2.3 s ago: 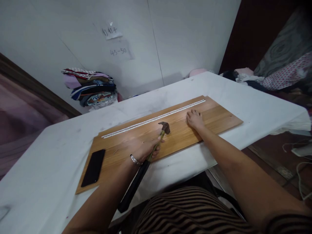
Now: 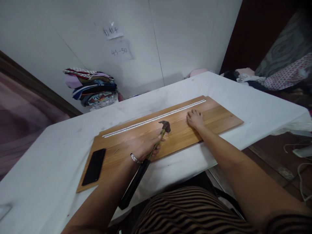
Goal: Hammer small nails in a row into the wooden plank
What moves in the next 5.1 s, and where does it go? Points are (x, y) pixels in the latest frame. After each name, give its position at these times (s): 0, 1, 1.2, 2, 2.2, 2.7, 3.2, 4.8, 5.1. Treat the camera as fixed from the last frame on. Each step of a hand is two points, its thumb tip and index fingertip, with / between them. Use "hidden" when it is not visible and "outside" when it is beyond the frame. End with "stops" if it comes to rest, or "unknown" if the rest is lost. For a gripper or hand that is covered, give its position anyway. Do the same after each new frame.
claw hammer with black grip: (147, 160) (147, 161) (147, 161) (147, 161) (146, 161) (147, 161) (147, 161) (181, 151) (194, 153)
right hand: (188, 116)/(188, 116) (188, 116)/(187, 116) (188, 115)/(188, 116) (188, 116)/(187, 116) (188, 115)/(187, 116) (188, 115)/(187, 116) (187, 115)/(187, 116) (179, 146)/(178, 134) (187, 150)/(185, 135)

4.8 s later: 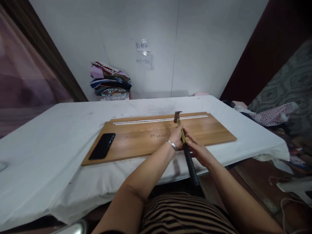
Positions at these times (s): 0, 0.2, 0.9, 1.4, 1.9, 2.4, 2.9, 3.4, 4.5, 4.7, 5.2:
claw hammer with black grip: (186, 147) (196, 151) (198, 154) (198, 155) (199, 154) (198, 155) stops
right hand: (186, 141)/(184, 134) (192, 146)/(190, 136) (194, 151)/(190, 144) (194, 151)/(189, 143) (196, 152)/(192, 144) (195, 153)/(191, 145) (193, 152)/(191, 144) (193, 153)/(191, 144) (193, 152)/(190, 144) (190, 149)/(188, 144) (185, 141)/(185, 136)

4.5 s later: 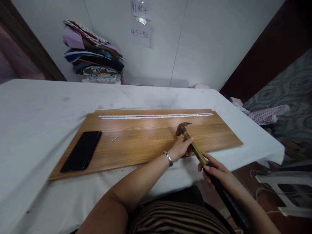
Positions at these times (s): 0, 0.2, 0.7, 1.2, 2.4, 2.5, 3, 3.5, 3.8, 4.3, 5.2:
right hand: (203, 165)/(196, 151) (200, 161)/(193, 150) (193, 149)/(190, 140) (188, 145)/(184, 136) (189, 147)/(185, 137) stops

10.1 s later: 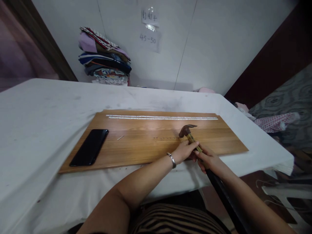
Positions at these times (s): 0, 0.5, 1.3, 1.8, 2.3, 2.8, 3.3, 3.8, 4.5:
right hand: (193, 151)/(189, 144) (193, 151)/(189, 146) (193, 151)/(189, 146) (193, 151)/(189, 146) (192, 151)/(190, 148) (192, 152)/(190, 148) (192, 152)/(191, 150) (192, 152)/(190, 148) (192, 152)/(189, 148)

